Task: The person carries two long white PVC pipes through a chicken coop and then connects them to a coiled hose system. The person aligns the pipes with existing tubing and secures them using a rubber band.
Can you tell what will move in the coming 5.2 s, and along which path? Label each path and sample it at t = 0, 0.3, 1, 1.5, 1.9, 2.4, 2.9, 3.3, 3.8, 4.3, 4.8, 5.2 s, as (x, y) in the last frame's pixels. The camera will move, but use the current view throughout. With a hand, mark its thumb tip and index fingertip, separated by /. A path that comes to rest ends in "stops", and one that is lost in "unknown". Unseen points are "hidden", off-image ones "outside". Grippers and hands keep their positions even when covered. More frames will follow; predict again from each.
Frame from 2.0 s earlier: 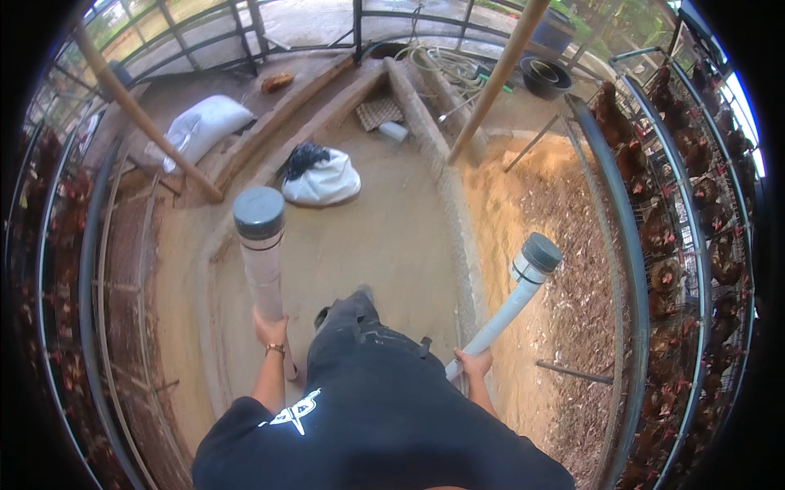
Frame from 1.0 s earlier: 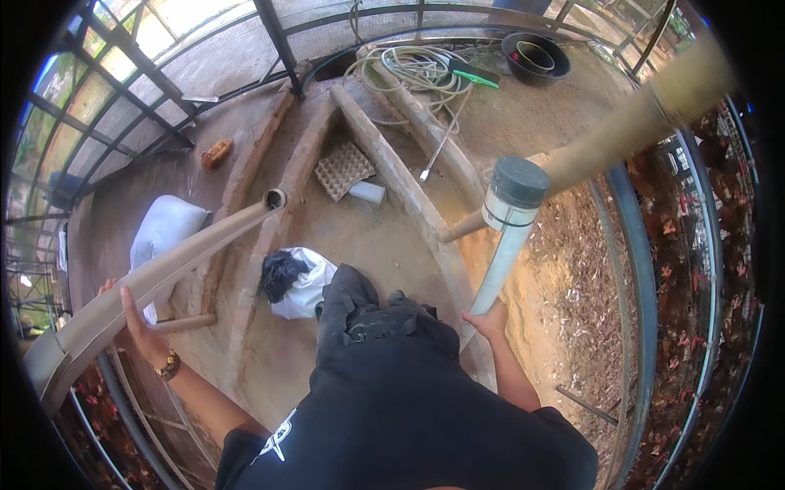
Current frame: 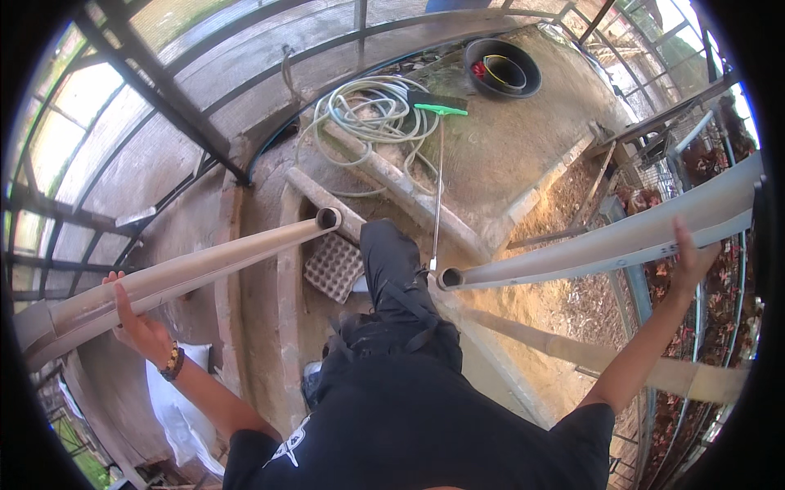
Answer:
PVC trough pipe with stained interior: (166, 279) (209, 144) (247, 74) (309, 80) (301, 115) (318, 137) (327, 139) (331, 138) (338, 139) (344, 131) stops
white PVC trough pipe with banded gray cap: (626, 243) (627, 131) outside outside (418, 85) (408, 149) (402, 147) stops
left hand: (119, 287)/(109, 278) (148, 151)/(136, 154) (253, 55)/(234, 62) (306, 71)/(288, 70) (292, 121)/(279, 117) (298, 157)/(295, 154) (311, 151)/(309, 150) (311, 155)/(310, 154) (311, 159)/(311, 158) (292, 177)/(293, 182) (298, 197)/(295, 201) (297, 173)/(290, 166)
right hand: (678, 222)/(696, 202) (688, 112)/(696, 107) outside outside (432, 97)/(434, 80) (412, 154)/(409, 142) (406, 155)/(403, 140) (404, 155)/(399, 142) (352, 97)/(352, 96) (298, 75)/(297, 67) (281, 49)/(278, 45) (324, 88)/(324, 80)

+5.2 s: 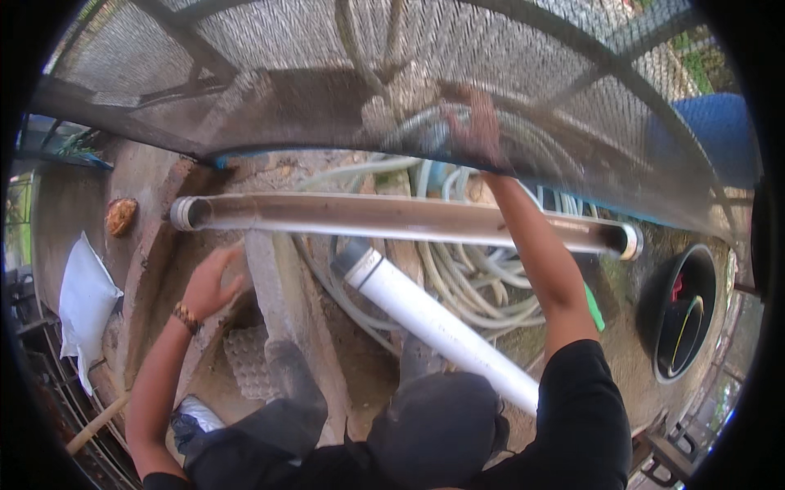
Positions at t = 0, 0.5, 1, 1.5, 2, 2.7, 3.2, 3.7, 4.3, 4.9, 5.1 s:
white PVC trough pipe with banded gray cap: (466, 347) (470, 355) (468, 357) (469, 348) (434, 330) (447, 243) (427, 124) (437, 123) (446, 119) stops
left hand: (240, 281)/(238, 253) (314, 261)/(348, 224) (326, 292)/(351, 252) (272, 279)/(268, 239) (206, 280)/(187, 241) (207, 289)/(181, 250) (222, 195)/(214, 151) (252, 136)/(226, 112) (350, 319)/(357, 315) (372, 359)/(383, 356) (365, 362)/(379, 356)
right hand: (449, 107)/(466, 88) (471, 383)/(490, 345) (484, 383)/(487, 352) (486, 378)/(494, 341) (434, 360)/(431, 322) (419, 286)/(398, 248) (453, 145)/(439, 122) (496, 246)/(509, 227) (478, 372)/(483, 362) (476, 429)/(481, 423) (475, 451)/(479, 446)

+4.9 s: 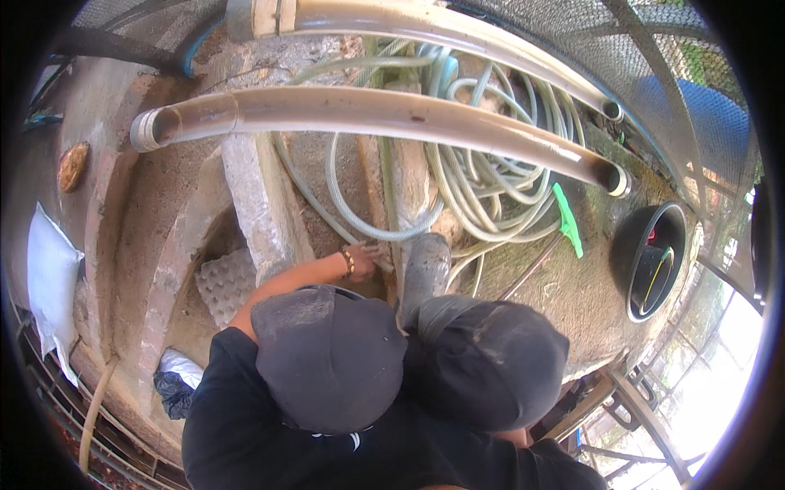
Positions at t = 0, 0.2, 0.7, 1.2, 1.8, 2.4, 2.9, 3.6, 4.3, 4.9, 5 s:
coiled translucent water hose: (478, 171) (478, 171) (478, 171) (488, 166) (539, 184) (527, 185) (495, 176) (517, 186) (515, 184) stops
left hand: (359, 277)/(369, 273) (351, 280)/(364, 274) (360, 267)/(369, 257) (350, 272)/(352, 261) (381, 253)/(376, 245) (490, 179)/(475, 191) (495, 202)/(475, 210) (519, 140)/(515, 149) (508, 158)/(502, 149) (493, 139)/(501, 151) (492, 148)/(498, 153)
right hand: (471, 347)/(473, 341) (470, 371)/(472, 365) (475, 370)/(477, 366) (466, 337)/(468, 332) (471, 242)/(471, 228) (523, 130)/(504, 124) (529, 138)/(516, 142) (501, 162)/(481, 171) (498, 149)/(474, 162) (493, 147)/(473, 147) (495, 149)/(474, 151)

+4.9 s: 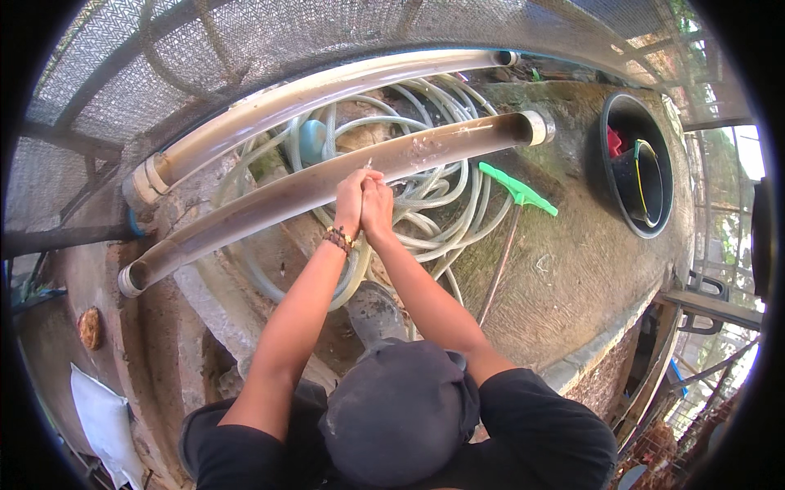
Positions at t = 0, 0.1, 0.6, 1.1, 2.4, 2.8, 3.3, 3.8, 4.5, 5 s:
PVC trough pipe with stained interior: (334, 179) (334, 179) (334, 179) (334, 179) (334, 193) (339, 193) (342, 194) (343, 192) (338, 198) (337, 197)
left hand: (364, 170)/(381, 175) (368, 179)/(381, 179) (359, 179)/(378, 190) (398, 215)/(394, 211) (357, 211)/(372, 186) (347, 231)/(358, 199) (379, 222)/(387, 187) (388, 214)/(402, 186) (392, 222)/(409, 190) (394, 222)/(405, 188)
right hand: (369, 177)/(358, 187) (375, 176)/(364, 189) (345, 190)/(344, 202) (416, 188)/(411, 187) (439, 200)/(429, 216) (471, 203)/(461, 213) (427, 203)/(415, 215) (423, 202)/(410, 211) (486, 212)/(478, 217) (478, 205)/(470, 210)

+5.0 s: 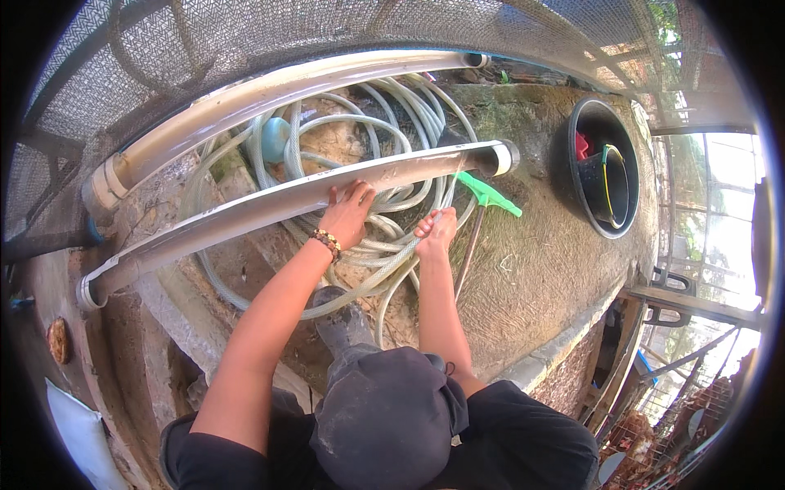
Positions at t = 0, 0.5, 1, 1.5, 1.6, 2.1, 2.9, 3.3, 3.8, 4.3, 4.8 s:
PVC trough pipe with stained interior: (298, 197) (294, 199) (273, 205) (250, 213) (251, 213) (246, 215) (260, 209) (270, 210) (279, 208) (269, 211) (251, 212)
coiled translucent water hose: (380, 208) (362, 217) (359, 231) (339, 231) (337, 232) (334, 235) (332, 238) (334, 244) (331, 243) (332, 241) (326, 244)
left hand: (358, 225)/(370, 190) (344, 223)/(358, 191) (327, 228)/(322, 206) (247, 236)/(220, 223) (256, 230)/(228, 218) (265, 238)/(256, 216) (183, 245)/(189, 245) (191, 245)/(187, 243) (192, 245)/(190, 241) (165, 224)/(179, 229) (157, 226)/(165, 228)
right hand: (444, 207)/(435, 213) (383, 183)/(377, 195) (318, 194)/(330, 204) (300, 201)/(317, 205) (301, 200)/(316, 206) (298, 206)/(311, 210) (294, 212)/(310, 214) (276, 226)/(294, 227) (276, 221)/(287, 218) (281, 217)/(285, 209) (278, 211)/(280, 202)

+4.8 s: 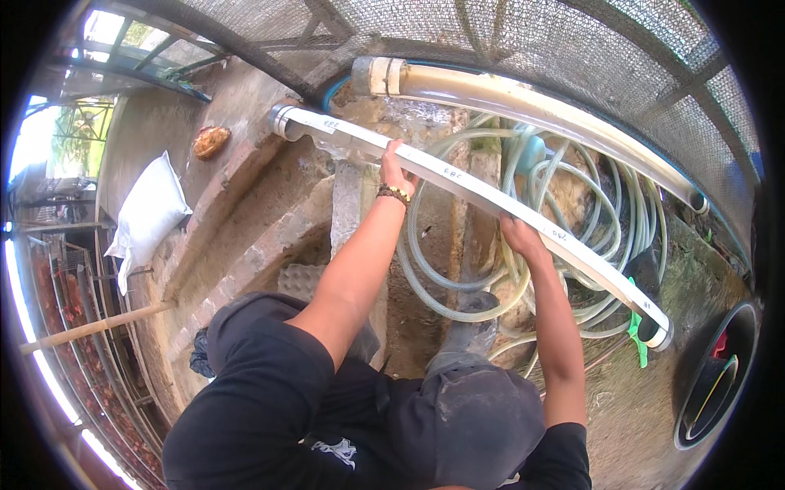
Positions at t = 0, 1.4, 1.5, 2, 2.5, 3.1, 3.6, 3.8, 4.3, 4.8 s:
PVC trough pipe with stained interior: (478, 192) (465, 171) (465, 173) (465, 173) (465, 171) (492, 191) (502, 194) (497, 183) (502, 187) (504, 195)
coiled translucent water hose: (515, 263) (543, 254) (543, 257) (542, 257) (543, 255) (547, 259) (540, 253) (541, 252) (551, 261) (551, 261)
left hand: (398, 138)/(401, 145) (412, 127)/(392, 151) (412, 127)/(393, 150) (413, 126)/(395, 145) (415, 125)/(396, 145) (398, 122)/(400, 125) (362, 88)/(364, 106) (337, 83)/(343, 81) (354, 82)/(358, 91) (404, 95)/(394, 109)
right hand: (503, 209)/(506, 204) (486, 206)/(486, 208) (485, 206)/(485, 210) (476, 206)/(477, 210) (471, 203)/(473, 208) (498, 204)/(495, 216) (560, 251)/(547, 252) (565, 262)/(550, 262) (541, 224)/(525, 230) (462, 203)/(455, 208)

